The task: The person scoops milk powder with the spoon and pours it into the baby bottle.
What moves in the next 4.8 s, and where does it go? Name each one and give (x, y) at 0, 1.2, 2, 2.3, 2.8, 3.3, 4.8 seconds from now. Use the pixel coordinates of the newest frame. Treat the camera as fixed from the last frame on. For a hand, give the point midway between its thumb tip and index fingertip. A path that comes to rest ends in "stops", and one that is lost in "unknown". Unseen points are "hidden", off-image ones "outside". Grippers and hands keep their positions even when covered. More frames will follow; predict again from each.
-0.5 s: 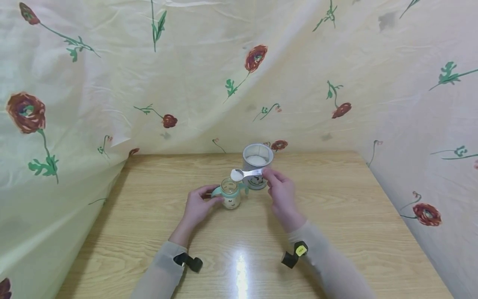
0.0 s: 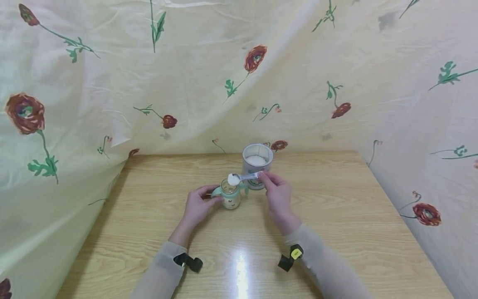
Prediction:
metal measuring spoon: (242, 178) (241, 179) (237, 184) (234, 187) (233, 188) (233, 188) (240, 180)
right hand: (267, 173) (264, 175) (255, 184) (248, 191) (247, 198) (249, 199) (263, 178)

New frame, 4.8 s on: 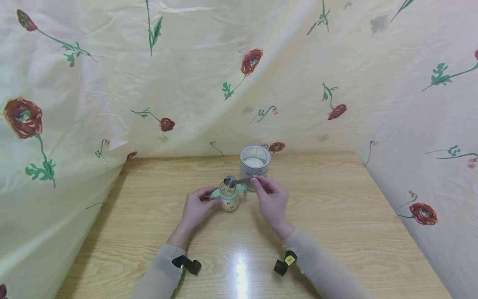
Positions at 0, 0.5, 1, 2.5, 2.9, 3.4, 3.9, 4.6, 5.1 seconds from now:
metal measuring spoon: (238, 181) (242, 175) (254, 164) (262, 157) (259, 158) (259, 158) (258, 161) stops
right hand: (261, 179) (269, 172) (281, 161) (283, 152) (278, 154) (274, 154) (270, 157) (267, 160) (269, 157)

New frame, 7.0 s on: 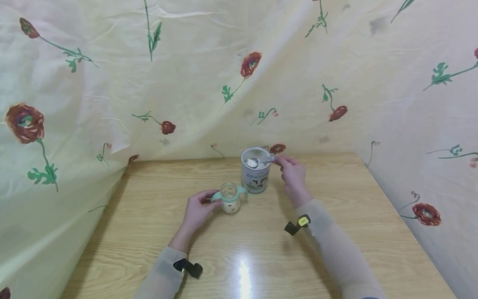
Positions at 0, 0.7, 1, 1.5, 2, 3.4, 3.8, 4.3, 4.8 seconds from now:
metal measuring spoon: (261, 162) (262, 159) (262, 158) (260, 159) (259, 162) (241, 180) (238, 183) (237, 190) (233, 194)
right hand: (284, 156) (286, 155) (286, 156) (285, 157) (282, 161) (266, 174) (261, 178) (253, 191) (248, 198)

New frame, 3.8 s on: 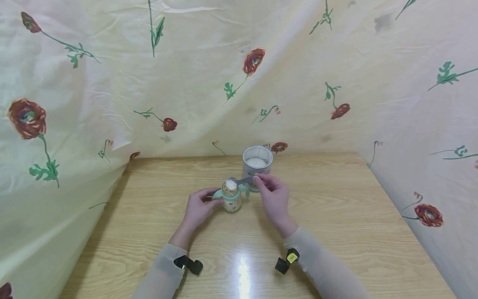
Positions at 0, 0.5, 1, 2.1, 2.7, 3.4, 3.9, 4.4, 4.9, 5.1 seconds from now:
metal measuring spoon: (240, 182) (238, 188) (235, 192) (235, 192) (239, 189) (240, 188) (253, 168) (264, 156) (257, 156) (255, 162)
right hand: (262, 177) (254, 189) (250, 197) (252, 196) (258, 188) (257, 188) (278, 169) (282, 152) (268, 159) (265, 161)

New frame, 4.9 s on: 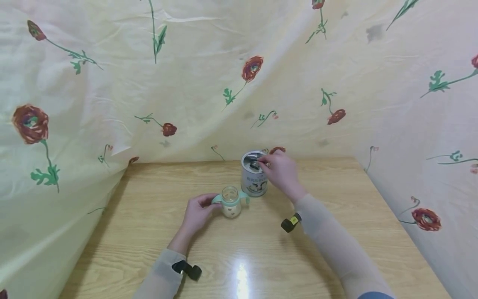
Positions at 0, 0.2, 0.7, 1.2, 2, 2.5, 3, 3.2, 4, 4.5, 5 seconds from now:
right hand: (266, 163) (264, 166) (261, 166) (262, 163) (275, 157) (276, 159) (284, 158) stops

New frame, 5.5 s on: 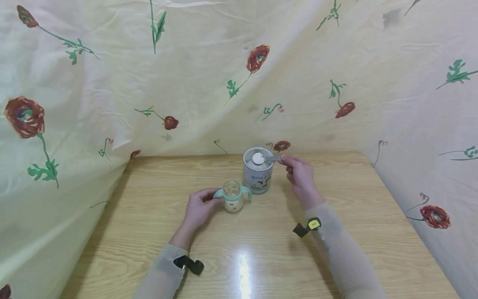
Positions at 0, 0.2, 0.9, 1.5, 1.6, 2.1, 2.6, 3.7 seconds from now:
metal measuring spoon: (267, 159) (266, 159) (260, 166) (251, 176) (249, 177) (245, 180) (242, 183) (236, 191)
right hand: (290, 156) (289, 156) (284, 163) (275, 172) (273, 173) (269, 176) (264, 181) (252, 203)

